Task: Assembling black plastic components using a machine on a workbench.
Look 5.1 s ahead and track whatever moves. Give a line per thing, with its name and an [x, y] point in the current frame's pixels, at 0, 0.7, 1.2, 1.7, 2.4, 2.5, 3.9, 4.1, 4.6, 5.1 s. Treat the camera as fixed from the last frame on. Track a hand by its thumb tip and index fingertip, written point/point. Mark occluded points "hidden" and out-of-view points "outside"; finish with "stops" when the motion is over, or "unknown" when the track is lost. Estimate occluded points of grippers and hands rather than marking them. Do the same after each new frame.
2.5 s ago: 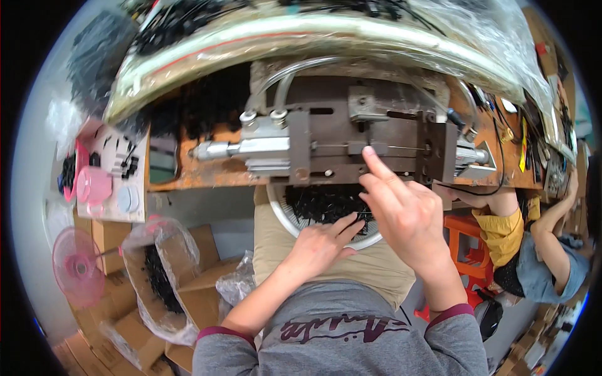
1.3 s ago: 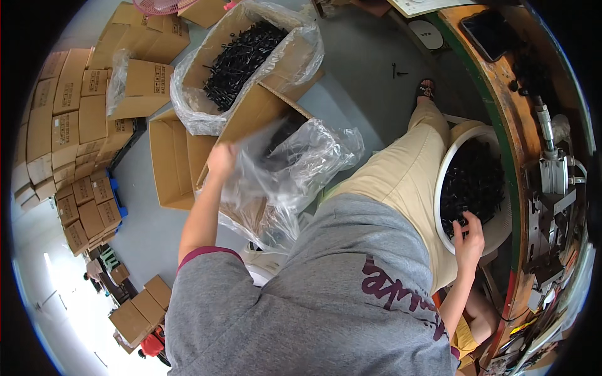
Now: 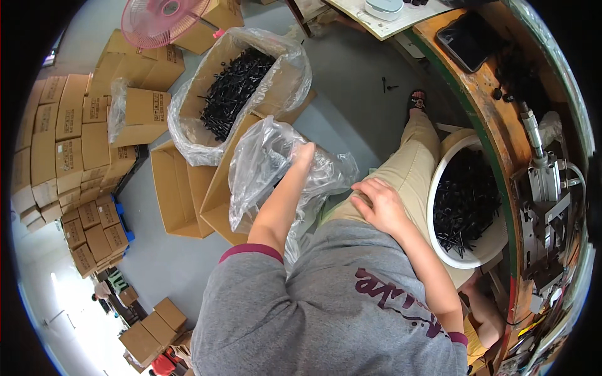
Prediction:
clear plastic liner bag: [285, 179] [339, 141] [286, 149] [299, 150] [316, 152] [318, 152] [296, 147] [300, 145] [305, 154] [302, 142]
left hand: [315, 146]/[303, 149] [367, 112]/[355, 109] [206, 133]/[187, 113] [246, 145]/[221, 124] [275, 124]/[277, 116] [279, 128]/[281, 121] [262, 183]/[254, 186] [313, 163]/[305, 141] [281, 171]/[281, 155] [227, 121]/[219, 108]
right hand: [356, 199]/[357, 189] [368, 195]/[367, 187] [351, 158]/[346, 142] [368, 118]/[375, 68] [382, 127]/[389, 110] [379, 124]/[378, 99] [371, 124]/[353, 85] [377, 120]/[359, 95] [370, 133]/[359, 102] [365, 111]/[362, 65]

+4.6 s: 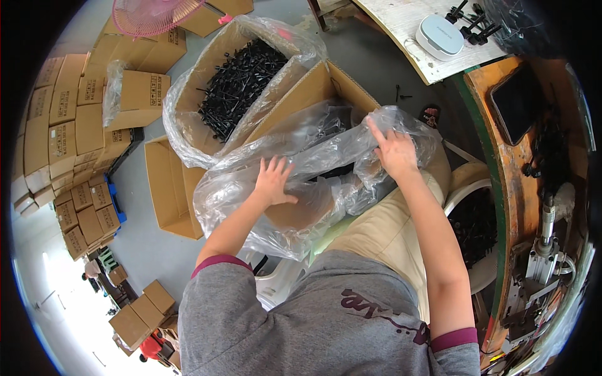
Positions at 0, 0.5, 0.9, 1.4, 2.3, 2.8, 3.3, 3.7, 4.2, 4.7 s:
clear plastic liner bag: [310, 179] [310, 171] [307, 177] [328, 160] [328, 153] [322, 134] [321, 137] [312, 158] [305, 159] [318, 159]
left hand: [282, 181]/[283, 164] [226, 127]/[218, 112] [274, 157]/[279, 154] [269, 103]/[273, 100] [271, 135]/[264, 133] [280, 104]/[270, 91] [307, 57]/[305, 58] [275, 117]/[274, 124] [210, 172]/[209, 172] [229, 172]/[230, 167]
right hand: [381, 154]/[373, 120] [380, 134]/[385, 85] [375, 160]/[348, 143] [378, 91]/[373, 94] [367, 96]/[372, 66] [369, 99]/[369, 75] [372, 128]/[380, 108] [397, 138]/[391, 139] [403, 157]/[410, 142] [413, 177]/[423, 156]

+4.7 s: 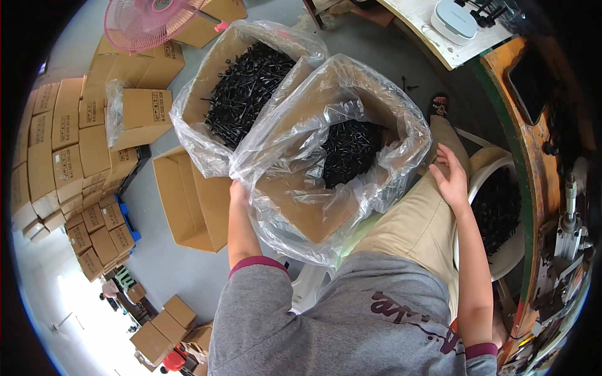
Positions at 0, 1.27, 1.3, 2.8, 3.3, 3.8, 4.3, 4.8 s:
clear plastic liner bag: [329, 160] [333, 161] [333, 160] [490, 231] stops
white basket of black parts: [495, 211] [495, 211] [495, 211] [477, 226] [525, 286] stops
black plastic stem part: hidden hidden hidden hidden hidden hidden [572, 294] [555, 267]
left hand: [240, 184]/[241, 179] [254, 189]/[264, 186] [259, 191]/[270, 188] [453, 239]/[464, 237] unknown
right hand: [430, 167]/[438, 144] [427, 173]/[434, 150] [427, 173]/[434, 150] [440, 254]/[447, 247] [518, 304]/[525, 302] unknown

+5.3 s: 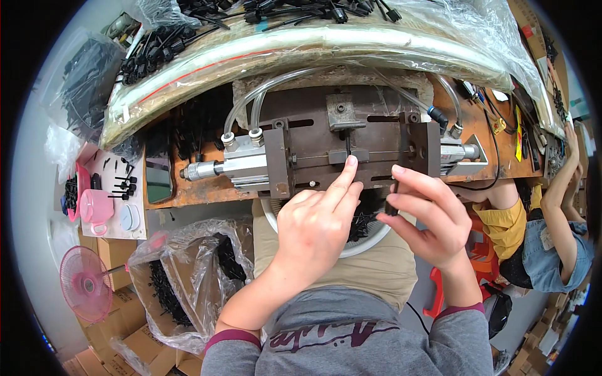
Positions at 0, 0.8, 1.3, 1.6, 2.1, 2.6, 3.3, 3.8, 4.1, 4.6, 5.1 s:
black plastic stem part: [349, 146] [350, 172] hidden hidden hidden hidden hidden hidden hidden hidden hidden
black plastic stem part: [393, 197] [359, 154] [345, 145] [350, 159] hidden hidden hidden hidden hidden hidden hidden
black plastic stem part: hidden [337, 8] [330, 12] [336, 20] [348, 147] [348, 144] hidden hidden hidden hidden hidden
black plastic stem part: hidden hidden hidden hidden [374, 2] [425, 42] [351, 144] [348, 149] hidden hidden hidden
black plastic stem part: hidden hidden hidden hidden hidden hidden hidden [369, 22] [359, 65] [353, 137] [360, 143]
left hand: [350, 205]/[352, 189] [364, 236]/[360, 199] [326, 3]/outside [343, 41]/[335, 15] [353, 211]/[353, 194] [351, 206]/[352, 189] [353, 15]/[328, 2] [394, 24]/[372, 15] [364, 109]/[367, 73] [348, 213]/[356, 187] [357, 204]/[358, 189]
right hand: [384, 218]/[396, 197] [367, 215]/[372, 203] [361, 202]/[359, 196] [364, 184]/[373, 162] [385, 13]/[387, 3] [448, 60]/[439, 45] [361, 207]/[361, 196] [359, 211]/[358, 199] [360, 206]/[357, 193] [356, 3]/outside [376, 10]/[375, 2]

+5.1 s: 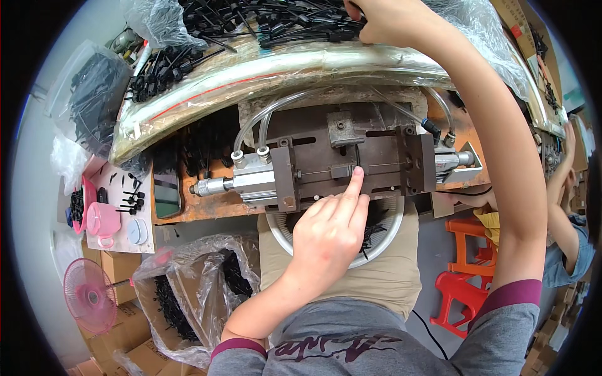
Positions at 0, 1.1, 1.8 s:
black plastic stem part: [357, 157] [349, 180] hidden
bunch of black plastic stem parts: [359, 19] [427, 121] [448, 152]
black plastic stem part: hidden [376, 162] [347, 165]
left hand: [357, 215]/[358, 200] [365, 222]/[347, 164] [353, 220]/[354, 205]
right hand: [367, 28]/[366, 21] [415, 130]/[405, 121] [451, 146]/[438, 147]

